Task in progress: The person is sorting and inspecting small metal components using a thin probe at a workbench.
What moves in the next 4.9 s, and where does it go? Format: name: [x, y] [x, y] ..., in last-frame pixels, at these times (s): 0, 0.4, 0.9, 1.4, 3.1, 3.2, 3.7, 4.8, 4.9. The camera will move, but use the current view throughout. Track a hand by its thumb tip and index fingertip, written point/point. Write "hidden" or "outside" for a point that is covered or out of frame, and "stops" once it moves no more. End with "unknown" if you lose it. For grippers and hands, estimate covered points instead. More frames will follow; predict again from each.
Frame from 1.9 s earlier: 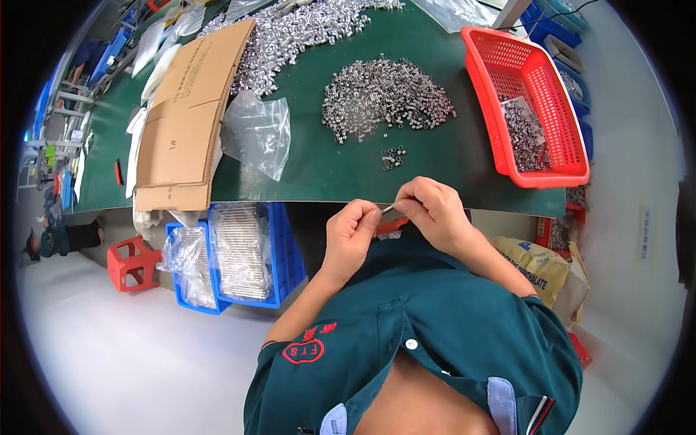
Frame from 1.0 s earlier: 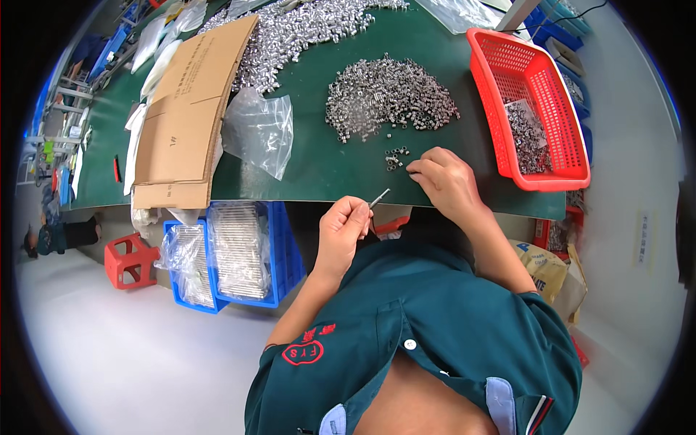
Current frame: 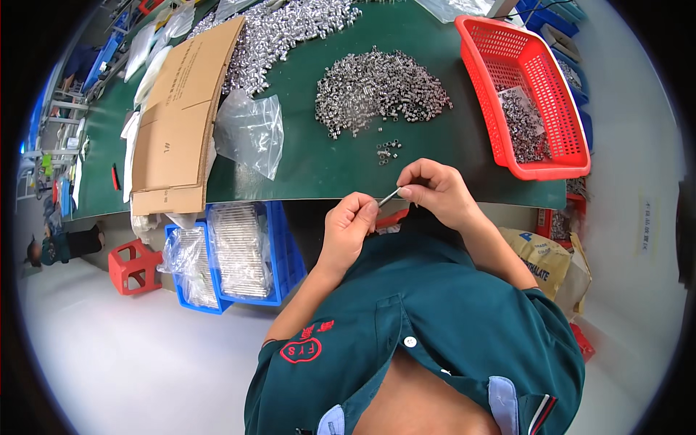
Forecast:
thin metal probe: [387, 198] [385, 203] [377, 192] [385, 197] [380, 190] [380, 191] [385, 201] [489, 129] [468, 130]
small metal ring: hidden hidden [409, 173] [397, 188] hidden hidden hidden hidden hidden
small metal ring: hidden hidden hidden hidden [395, 175] [394, 179] [396, 196] hidden hidden
left hand: [374, 204]/[377, 211] [375, 206]/[376, 212] [362, 198]/[368, 208] [370, 199]/[374, 209] [364, 198]/[369, 206] [365, 198]/[370, 206] [372, 205]/[374, 211] [474, 125]/[465, 140] [450, 127]/[445, 143]
right hand: [401, 192]/[403, 185] [399, 204]/[402, 195] [419, 178]/[418, 167] [400, 187]/[397, 184] [400, 177]/[400, 172] [400, 179]/[399, 172] [401, 199]/[403, 191] [535, 129]/[537, 117] [544, 127]/[547, 115]

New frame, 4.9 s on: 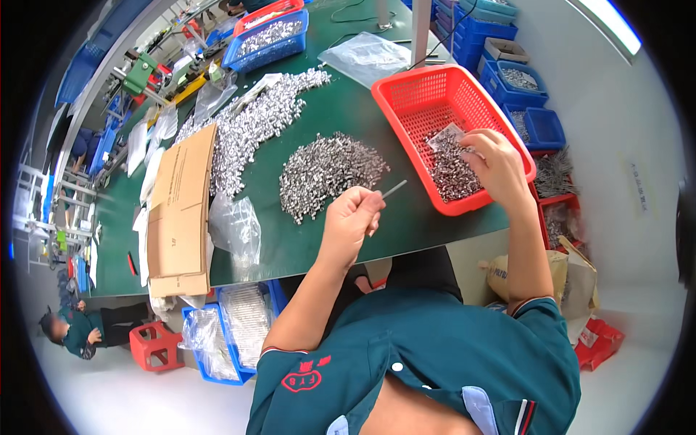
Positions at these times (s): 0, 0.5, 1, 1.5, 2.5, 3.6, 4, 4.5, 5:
thin metal probe: [394, 189] [325, 254] [325, 259] [335, 258] [351, 272] [342, 260] [347, 263] [353, 264] [340, 259]
small metal ring: hidden hidden hidden hidden [357, 228] [361, 234] [347, 256] hidden hidden
left hand: [377, 193]/[378, 207] [316, 263]/[324, 271] [315, 268]/[324, 275] [326, 266]/[332, 274] [342, 274]/[344, 279] [330, 267]/[336, 275] [334, 267]/[340, 276] [341, 270]/[346, 277] [327, 267]/[334, 276]
right hand: [469, 156]/[468, 144] [368, 222]/[362, 213] [361, 224]/[356, 220] [370, 221]/[368, 218] [360, 266]/[360, 259] [372, 233]/[372, 228] [356, 259]/[354, 252] [349, 276]/[350, 266] [368, 229]/[366, 223]

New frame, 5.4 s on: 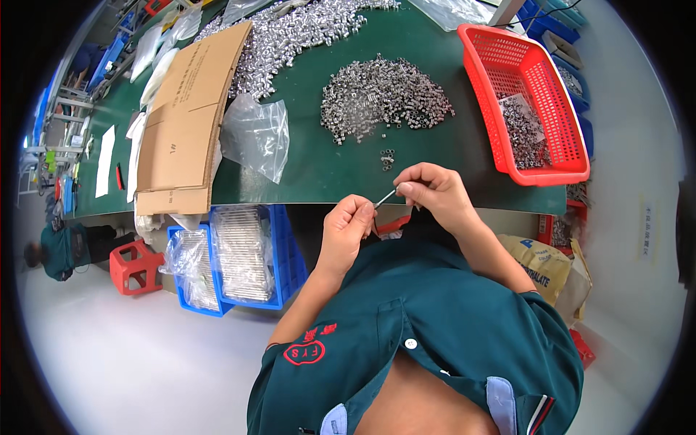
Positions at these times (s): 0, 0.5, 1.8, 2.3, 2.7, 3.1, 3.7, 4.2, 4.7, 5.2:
thin metal probe: [384, 199] [382, 207] [366, 197] [369, 198] [384, 202] [386, 208] [378, 197] [381, 199] stops
small metal ring: [397, 189] [389, 201] hidden hidden hidden hidden hidden hidden hidden hidden
small metal ring: hidden hidden hidden hidden hidden hidden [407, 176] [407, 179] [398, 196] hidden
left hand: [369, 203]/[373, 213] [371, 206]/[374, 217] [351, 202]/[358, 213] [355, 202]/[361, 213] [369, 207]/[372, 217] [375, 210]/[376, 220] [364, 201]/[369, 213] [367, 203]/[370, 215] stops
right hand: [402, 185]/[398, 183] [398, 198]/[399, 192] [410, 179]/[410, 175] [416, 180]/[420, 173] [407, 192]/[406, 185] [401, 202]/[404, 197] [422, 182]/[420, 172] [415, 181]/[415, 175] [402, 199]/[401, 192] [409, 201]/[408, 191]

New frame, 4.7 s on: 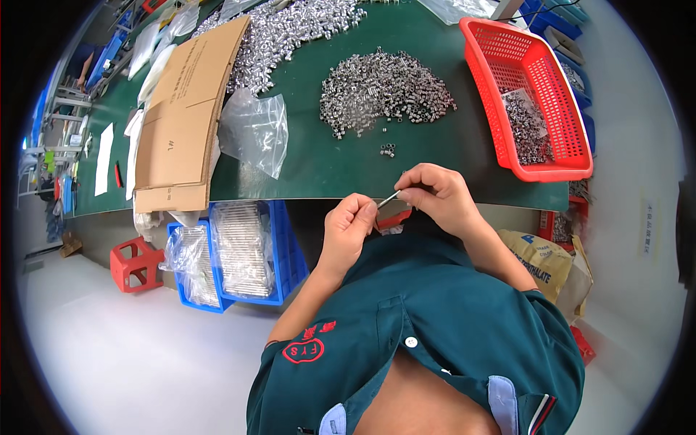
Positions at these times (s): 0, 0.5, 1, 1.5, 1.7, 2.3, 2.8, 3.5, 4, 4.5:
thin metal probe: [387, 199] [386, 197] [377, 196] [385, 202] [385, 201] [385, 203] [373, 195] [376, 194] [385, 198] [392, 195]
small metal ring: [404, 173] [404, 173] [400, 175] [395, 194] [396, 195] hidden hidden hidden hidden hidden
small metal ring: hidden hidden hidden hidden hidden hidden hidden [399, 159] [395, 191] hidden
left hand: [374, 203]/[376, 214] [370, 202]/[373, 213] [362, 199]/[367, 211] [371, 204]/[374, 215] [372, 204]/[375, 215] [370, 203]/[373, 216] [359, 200]/[364, 212] [361, 199]/[366, 210] [370, 201]/[373, 212] [377, 199]/[379, 210]
right hand: [403, 194]/[402, 187] [410, 196]/[409, 186] [406, 179]/[405, 170] [401, 194]/[399, 188] [403, 195]/[402, 189] [396, 207]/[394, 197] [401, 161]/[397, 150] [409, 168]/[411, 162] [398, 195]/[396, 186] [400, 206]/[398, 185]

